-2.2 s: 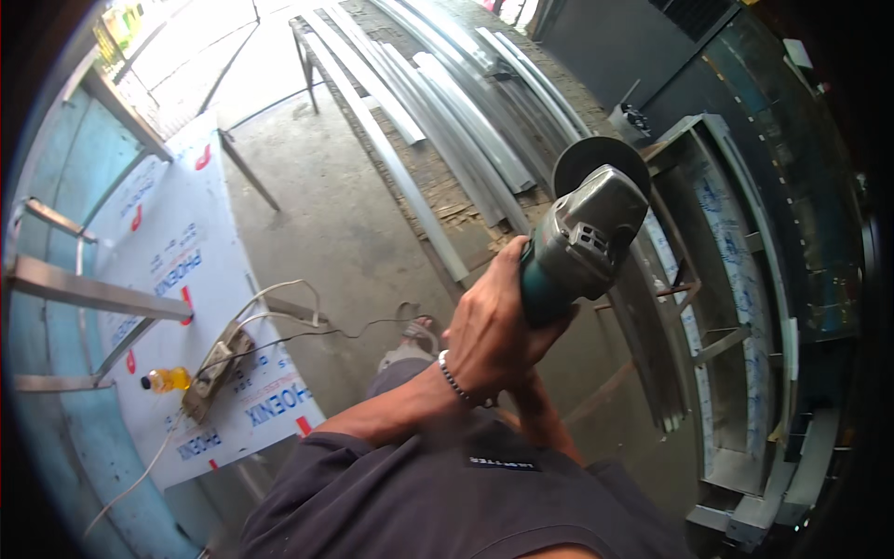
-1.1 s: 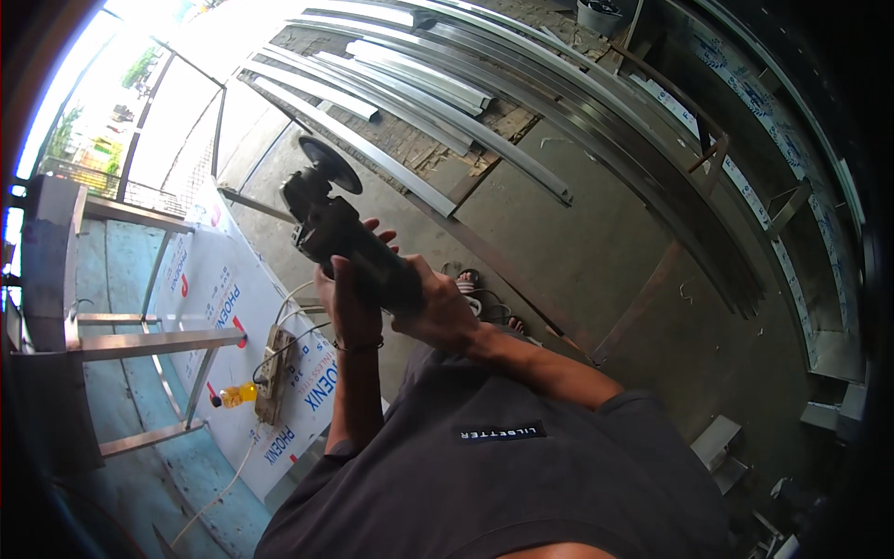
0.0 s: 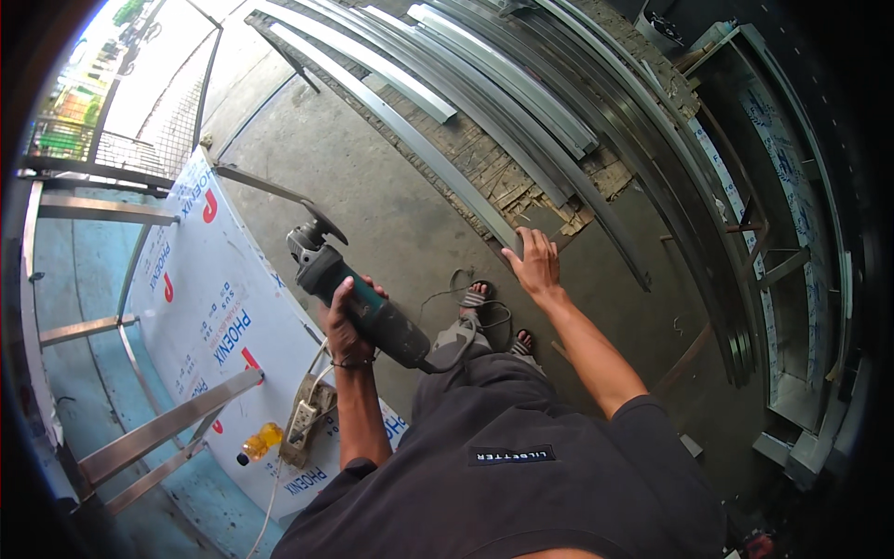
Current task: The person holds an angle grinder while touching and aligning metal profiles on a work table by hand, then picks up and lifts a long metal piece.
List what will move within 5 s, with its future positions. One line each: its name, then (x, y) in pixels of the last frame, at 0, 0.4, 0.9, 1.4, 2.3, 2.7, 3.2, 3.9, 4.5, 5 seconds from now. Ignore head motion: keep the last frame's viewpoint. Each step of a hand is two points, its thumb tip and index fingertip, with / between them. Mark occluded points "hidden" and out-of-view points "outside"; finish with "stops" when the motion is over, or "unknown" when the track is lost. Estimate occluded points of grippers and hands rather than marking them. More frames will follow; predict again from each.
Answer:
teal and black angle grinder: (349, 293) (361, 297) (361, 297) (363, 296) (372, 293) (370, 291) (372, 294) (362, 297) (359, 294) (353, 291)
silver square metal tube: (408, 136) (428, 143) (431, 145) (431, 145) (440, 145) (458, 170) (455, 166) (456, 168) (444, 154) (434, 149)
left hand: (344, 279)/(361, 279) (353, 278)/(368, 278) (357, 280)/(369, 281) (361, 283)/(366, 279) (371, 280)/(375, 276) (372, 279)/(375, 277) (374, 281)/(377, 277) (367, 288)/(371, 284) (363, 288)/(368, 286) (358, 283)/(363, 282)
right hand: (505, 251)/(519, 233) (520, 239)/(526, 233) (526, 230)/(530, 230) (517, 237)/(521, 230) (520, 246)/(524, 247) (541, 268)/(546, 264) (529, 235)/(534, 235) (486, 180)/(491, 173) (445, 184)/(446, 166) (415, 164)/(420, 147)

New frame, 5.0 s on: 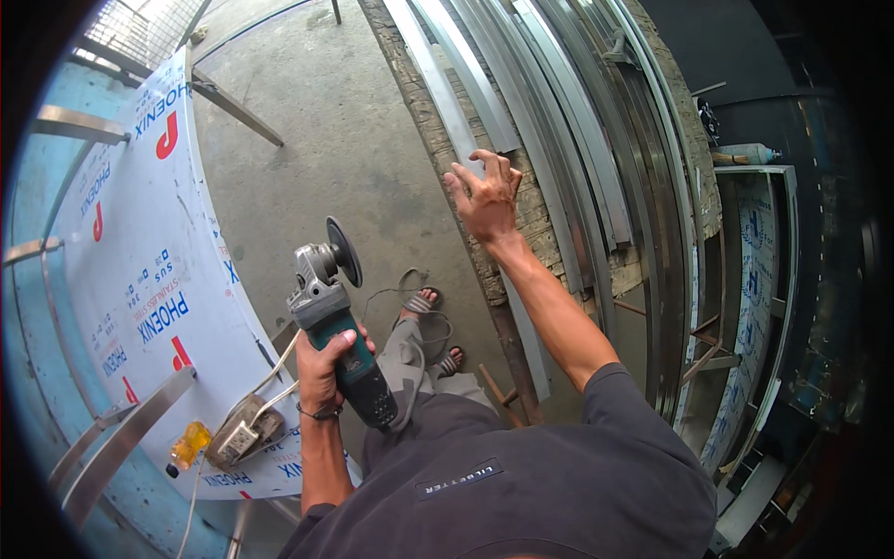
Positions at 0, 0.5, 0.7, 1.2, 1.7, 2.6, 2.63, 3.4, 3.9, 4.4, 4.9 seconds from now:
teal and black angle grinder: (338, 333) (335, 331) (334, 332) (334, 331) (338, 332) (331, 329) (331, 328) (330, 339) (325, 341) (317, 321) (332, 325)
silver square metal tube: (475, 170) (476, 160) (477, 156) (485, 155) (486, 178) (484, 178) (485, 177) (468, 151) (468, 151) (465, 160) (459, 154)
left hand: (350, 331)/(349, 319) (346, 330)/(346, 319) (346, 329)/(347, 320) (350, 332)/(349, 319) (349, 330)/(350, 319) (342, 326)/(343, 319) (341, 327)/(343, 319) (341, 338)/(340, 330) (336, 338)/(334, 330) (328, 316)/(328, 311) (345, 322)/(340, 311)
right hand: (448, 181)/(461, 161) (460, 151)/(467, 147) (460, 146)/(464, 138) (471, 150)/(474, 148) (476, 184)/(484, 182) (483, 155)/(489, 156) (483, 155)/(488, 155) (430, 56)/(441, 57) (434, 56)/(444, 53) (531, 298)/(538, 300) (512, 245)/(520, 251)

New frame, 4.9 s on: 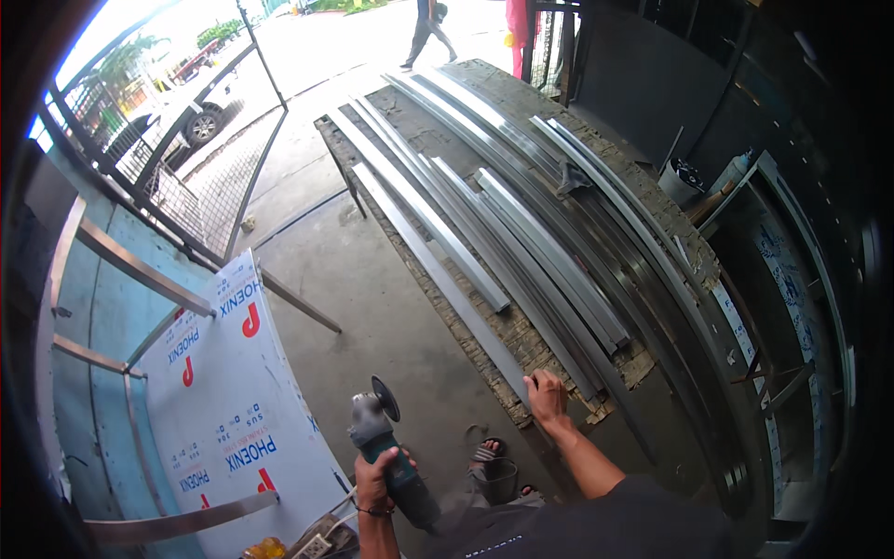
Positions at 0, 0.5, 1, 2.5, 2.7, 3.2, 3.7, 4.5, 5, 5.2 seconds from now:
teal and black angle grinder: (386, 454) (382, 466) (370, 467) (434, 486) (446, 493) (454, 515) (469, 510) (463, 515) stops
long silver square metal tube: (482, 240) (470, 230) (459, 227) (623, 452) (632, 471) (659, 499) (671, 515) (676, 523) (667, 510) (663, 506)
left hand: (394, 450)/(391, 446) (389, 461)/(386, 456) (380, 461)/(377, 455) (440, 469)/(445, 468) (451, 479)/(453, 470) (460, 503)/(465, 490) (482, 499)/(481, 484) (474, 504)/(475, 493) (473, 511)/(473, 501) (465, 504)/(468, 497)
right hand: (526, 379)/(534, 382) (472, 282)/(487, 267) (470, 277)/(487, 263) (660, 537)/(661, 537) (653, 543)/(655, 542) (652, 542)/(656, 541) (643, 551)/(645, 550) (639, 537)/(645, 538) (634, 518)/(637, 521) (629, 509)/(632, 511)

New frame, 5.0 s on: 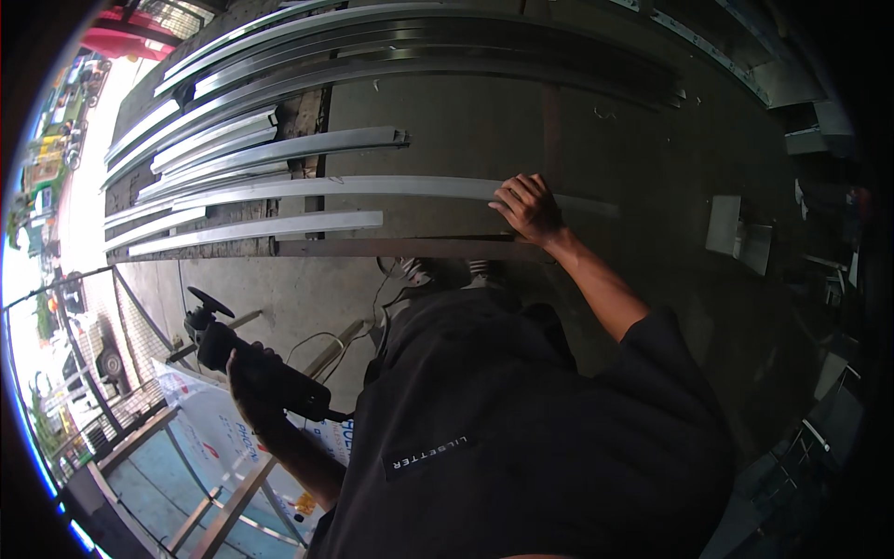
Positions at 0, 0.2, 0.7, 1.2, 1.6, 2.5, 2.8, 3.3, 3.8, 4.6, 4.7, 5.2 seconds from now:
teal and black angle grinder: (251, 366) (253, 365) (245, 366) (237, 364) (237, 368) (235, 358) stops
right hand: (494, 201)/(500, 200) (475, 198)/(479, 197) (461, 200)/(466, 195) (424, 195)/(427, 191) (468, 198)/(470, 194) (421, 191)/(421, 188) (419, 191)/(420, 189) (339, 190)/(336, 185) (364, 194)/(365, 190) (350, 195)/(349, 193) stops

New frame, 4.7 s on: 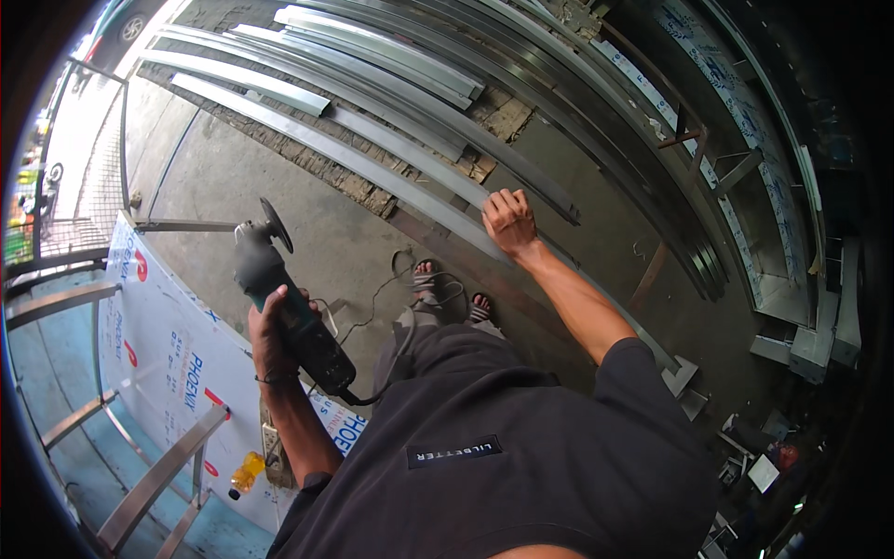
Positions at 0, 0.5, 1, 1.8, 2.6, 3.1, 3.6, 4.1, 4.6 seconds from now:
teal and black angle grinder: (286, 307) (283, 307) (284, 304) (277, 290) (302, 260) (318, 274) (313, 268) (305, 242) (287, 196)
long silver square metal tube: (520, 226) (519, 226) (520, 228) (517, 226) (536, 247) (532, 246) (533, 255) (534, 255) (519, 246)
left hand: (279, 286)/(286, 287) (276, 287)/(285, 287) (276, 285)/(284, 284) (274, 270)/(282, 274) (305, 242)/(305, 245) (325, 250)/(319, 252) (330, 252)/(320, 254) (326, 229)/(315, 223) (306, 185)/(299, 179)
right hand: (484, 212)/(490, 212) (485, 214)/(492, 215) (484, 191)/(488, 189) (513, 204)/(518, 201) (557, 259)/(561, 256) (542, 250)/(543, 255) (564, 272)/(566, 271) (569, 274)/(570, 272) (570, 280)/(571, 275)

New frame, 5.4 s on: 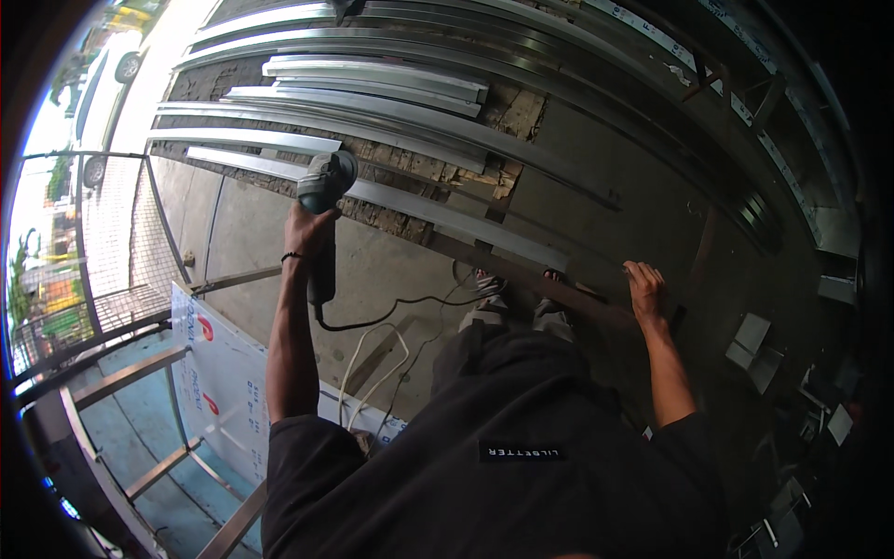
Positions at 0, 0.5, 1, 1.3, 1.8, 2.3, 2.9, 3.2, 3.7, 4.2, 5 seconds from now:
teal and black angle grinder: (320, 218) (316, 211) (335, 214) (322, 209) (331, 212) (315, 208) (336, 220) (331, 219) (361, 227) (393, 239) (399, 239)
left hand: (335, 212)/(321, 206) (329, 205)/(317, 198) (350, 217)/(325, 202) (341, 209)/(313, 196) (347, 214)/(323, 199) (331, 206)/(307, 196) (353, 223)/(328, 207) (351, 222)/(325, 207) (378, 234)/(351, 214) (407, 246)/(377, 225) (420, 248)/(390, 226)

